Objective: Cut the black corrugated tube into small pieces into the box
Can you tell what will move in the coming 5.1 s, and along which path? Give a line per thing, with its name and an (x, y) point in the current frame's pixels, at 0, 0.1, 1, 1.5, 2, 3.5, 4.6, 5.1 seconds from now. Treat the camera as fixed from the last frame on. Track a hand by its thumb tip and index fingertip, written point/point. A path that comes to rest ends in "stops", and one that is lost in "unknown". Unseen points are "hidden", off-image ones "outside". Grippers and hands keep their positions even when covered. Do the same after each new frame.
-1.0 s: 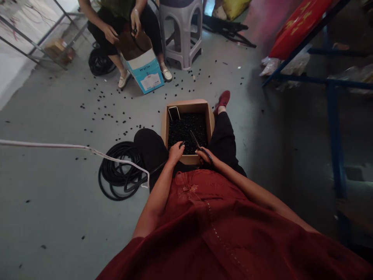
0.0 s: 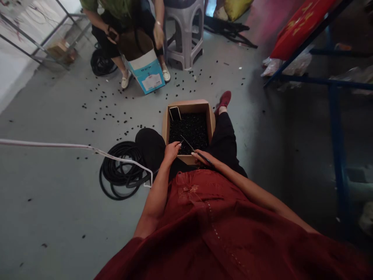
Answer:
left hand: (180, 144)/(181, 143) (181, 145)/(181, 143) (182, 146)/(183, 144) (182, 147)/(183, 145) (183, 147)/(183, 147) (183, 145)/(183, 142) (182, 145)/(183, 138) (186, 143)/(187, 138)

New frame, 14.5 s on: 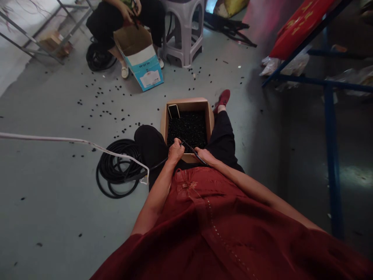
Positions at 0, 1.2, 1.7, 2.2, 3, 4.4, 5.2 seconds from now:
black scissors: (194, 150) (197, 145) (194, 143) (197, 142) (193, 141) (186, 148) (190, 144)
coiled black corrugated tube: (118, 167) (118, 168) (115, 165) (119, 154) (118, 149) (104, 161) (108, 160)
left hand: (181, 146)/(181, 142) (183, 145)/(182, 142) (186, 149)/(187, 144) (189, 149)/(189, 149) (187, 151)/(188, 149) (179, 158)/(181, 159) (178, 147)/(181, 148)
right hand: (190, 154)/(194, 154) (192, 149)/(195, 151) (188, 146)/(192, 147) (193, 144)/(197, 147) (188, 143)/(193, 147) (180, 151)/(187, 155) (188, 150)/(189, 150)

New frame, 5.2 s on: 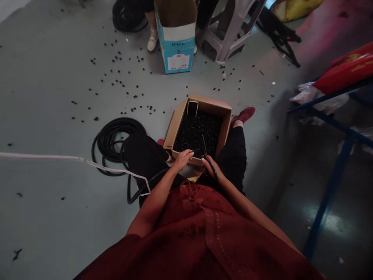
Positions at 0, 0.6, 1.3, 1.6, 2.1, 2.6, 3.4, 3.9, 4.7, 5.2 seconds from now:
black scissors: (206, 155) (202, 163) (203, 160) (202, 157) (203, 158) (201, 158) (206, 157) (202, 158) stops
coiled black corrugated tube: (115, 144) (123, 141) (128, 137) stops
left hand: (193, 153)/(194, 154) (193, 151)/(193, 151) (194, 151)/(193, 148) (192, 150)/(193, 145) (192, 151)/(194, 147) stops
right hand: (203, 161)/(203, 160) (196, 168)/(198, 161) (197, 166)/(199, 158) (197, 164)/(198, 158) (197, 163)/(198, 158) (199, 162)/(199, 161) (202, 159)/(202, 160) (197, 163)/(199, 160) stops

